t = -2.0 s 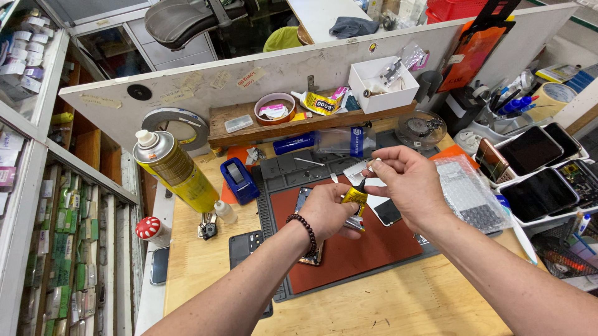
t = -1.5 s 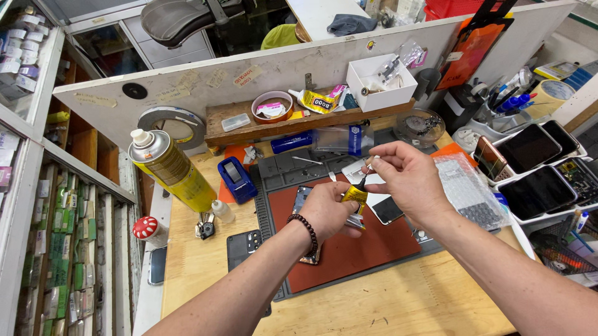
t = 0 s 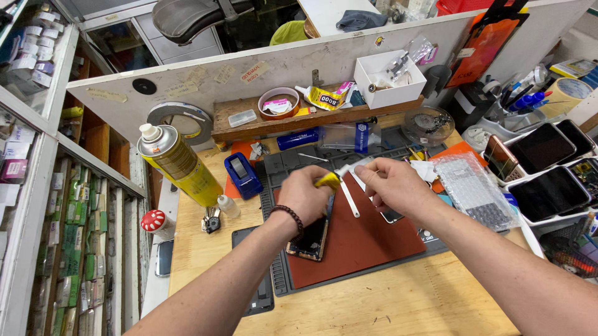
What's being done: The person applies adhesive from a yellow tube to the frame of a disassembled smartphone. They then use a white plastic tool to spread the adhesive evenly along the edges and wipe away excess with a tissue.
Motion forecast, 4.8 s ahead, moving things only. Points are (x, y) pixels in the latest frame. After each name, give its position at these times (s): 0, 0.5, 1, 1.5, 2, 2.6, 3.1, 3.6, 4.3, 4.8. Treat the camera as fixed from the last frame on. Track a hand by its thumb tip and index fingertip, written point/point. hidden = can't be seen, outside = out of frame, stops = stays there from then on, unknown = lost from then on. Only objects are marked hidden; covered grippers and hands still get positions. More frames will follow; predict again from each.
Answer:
small yellow glue tube: (328, 181) (286, 161) (289, 166) (282, 167) stops
disassembled smartphone frame: (310, 233) (310, 233) (310, 233) (310, 233) (310, 233) (310, 233) (309, 220) (318, 221) (339, 209) (339, 207)
white tissue: (423, 170) (424, 171) (420, 177) (421, 147) stops
left hand: (329, 188)/(328, 176) (286, 164)/(278, 159) (290, 165)/(287, 161) (282, 181)/(283, 183) (281, 180)/(280, 210) (261, 212)/(266, 237) (256, 225)/(276, 255) (259, 183)/(280, 212) (309, 146)/(298, 170) (309, 142)/(300, 164)
right hand: (361, 171)/(365, 186) (433, 174)/(440, 166) (425, 171)/(428, 167) (427, 167)/(428, 168) (351, 198)/(347, 214) (343, 172)/(338, 169) (334, 181)/(331, 177) (367, 219)/(362, 214) (389, 219)/(386, 211) (384, 221)/(379, 212)

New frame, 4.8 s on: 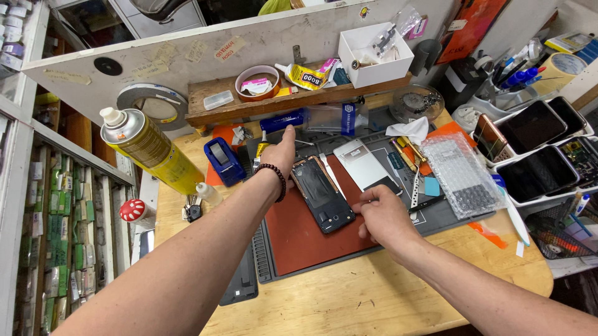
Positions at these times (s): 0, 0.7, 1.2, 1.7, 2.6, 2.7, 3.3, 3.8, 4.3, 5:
disassembled smartphone frame: (322, 194) (327, 197) (326, 197) (328, 197) (311, 181) stops
curved metal tweezers: (415, 188) (415, 188) (415, 188) (412, 183) (347, 181) (344, 182) (332, 186) (344, 186) (393, 155) (339, 180)
left hand: (289, 127)/(282, 150) (300, 166)/(317, 171) (302, 178)/(322, 180) (308, 180)/(320, 182) (292, 170)/(307, 168) (292, 170)/(306, 168) (293, 169)/(306, 167) (292, 170)/(305, 168) (294, 171)/(306, 170) (297, 166)/(308, 167)
right hand: (367, 208)/(362, 199) (412, 188)/(425, 190) (431, 178)/(439, 179) (413, 188)/(424, 191) (351, 186)/(346, 183) (347, 187)/(342, 184) (345, 185)/(339, 186) (350, 186)/(345, 184) (391, 161)/(386, 156) (349, 185)/(342, 183)

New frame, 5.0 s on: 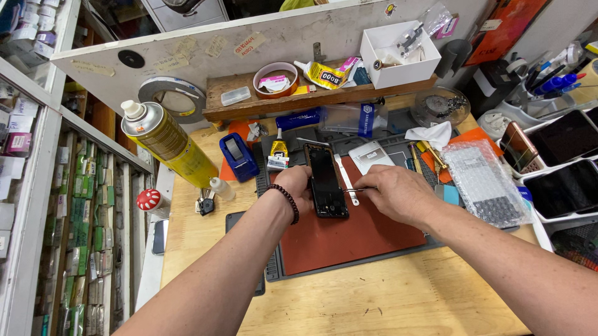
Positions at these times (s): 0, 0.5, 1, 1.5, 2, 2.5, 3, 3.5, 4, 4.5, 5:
disassembled smartphone frame: (326, 181) (326, 181) (325, 181) (322, 187) (315, 188) stops
curved metal tweezers: (356, 189) (357, 191) (371, 177) (455, 137) (397, 152) (374, 155) (296, 167) (295, 191) (355, 178) (348, 186) (310, 191)
small crumpled stained tissue: (254, 132) (254, 132) (254, 132) (254, 132) (262, 141) (271, 152) (282, 164) (269, 187) (276, 194) stops
left hand: (312, 169)/(323, 170) (311, 168)/(323, 169) (311, 169)/(324, 169) (302, 176)/(299, 183) (280, 126)/(274, 128) (282, 131)/(272, 133) (267, 166)/(274, 157) (258, 183)/(260, 176) (267, 194)/(267, 181) (282, 204)/(287, 203) (287, 211)/(296, 205)
right hand: (366, 193)/(358, 190) (367, 193)/(358, 192) (378, 181)/(372, 177) (452, 142)/(453, 136) (398, 153)/(391, 145) (380, 161)/(372, 154) (300, 173)/(295, 165) (300, 199)/(297, 192) (358, 186)/(356, 194) (348, 195)/(344, 198) (317, 192)/(313, 190)

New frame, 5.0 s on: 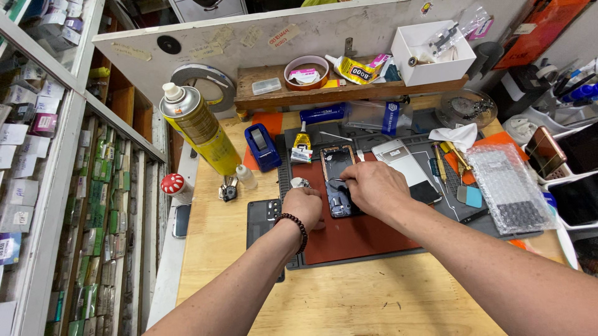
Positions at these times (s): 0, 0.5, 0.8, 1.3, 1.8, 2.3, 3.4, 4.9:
curved metal tweezers: (340, 180) (333, 183) (333, 186) (339, 176) (317, 171) (308, 176) (333, 187) (371, 166)
small crumpled stained tissue: (299, 183) (297, 184) (296, 184) (290, 180) (288, 176) (302, 174) (309, 192) (307, 180)
left hand: (315, 200)/(323, 195) (315, 205)/(325, 196) (316, 206)/(326, 199) (294, 189)/(285, 179) (284, 177)/(282, 178) (294, 168)/(291, 165) (309, 186)/(305, 183) (301, 173)/(297, 170)
right hand: (349, 182)/(343, 180) (345, 184)/(338, 183) (344, 185)/(337, 186) (344, 183)/(340, 178) (323, 177)/(318, 175) (311, 182)/(307, 180) (340, 188)/(338, 189) (375, 173)/(370, 164)

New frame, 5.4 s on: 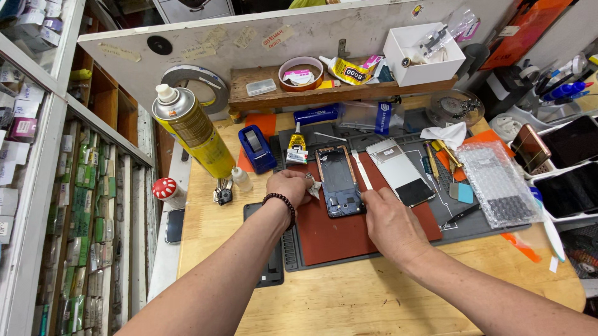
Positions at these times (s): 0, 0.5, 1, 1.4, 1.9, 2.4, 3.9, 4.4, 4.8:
curved metal tweezers: (363, 201) (367, 195) (370, 190) (372, 186) (355, 184) (364, 200) hidden (335, 194) (360, 182)
small crumpled stained tissue: (314, 188) (313, 188) (313, 187) (314, 184) (344, 179) (313, 184) (312, 187) (325, 185) (302, 182)
left hand: (311, 181)/(307, 177) (310, 182)/(306, 178) (311, 182)/(307, 177) (311, 175)/(307, 172) (334, 172)/(329, 168) (306, 178)/(301, 175) (306, 181)/(302, 178) (316, 181)/(322, 183) (297, 172)/(295, 174)
right hand: (369, 208)/(366, 198) (373, 220)/(366, 209) (373, 222)/(369, 211) (384, 192)/(379, 189) (363, 191)/(354, 187) (376, 208)/(369, 200) (381, 220)/(370, 206) (346, 206)/(339, 196) (372, 191)/(365, 185)

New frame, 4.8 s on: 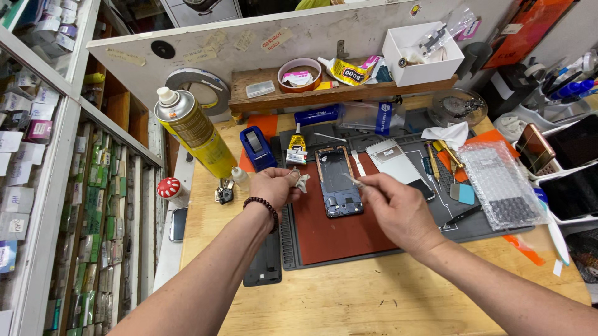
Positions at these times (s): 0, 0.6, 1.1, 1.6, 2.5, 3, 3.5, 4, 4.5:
curved metal tweezers: (356, 182) (345, 149) (326, 146) (323, 146) (321, 147) (321, 147) (321, 147) (320, 143) (308, 175)
small crumpled stained tissue: (301, 182) (312, 189) (308, 186) (308, 185) (307, 185) (307, 185) (308, 186) (306, 183) (304, 175)
left hand: (296, 172)/(294, 175) (310, 181)/(308, 183) (306, 177)/(304, 181) (306, 176)/(304, 181) (306, 177)/(303, 180) (305, 177)/(302, 181) (305, 177)/(302, 181) (304, 176)/(302, 179) (297, 171)/(300, 167)
right hand: (368, 191)/(362, 185) (351, 149)/(350, 147) (332, 145)/(331, 142) (330, 146)/(328, 144) (326, 145)/(324, 143) (328, 147)/(325, 146) (326, 146)/(322, 144) (327, 143)/(325, 142) (315, 175)/(313, 172)

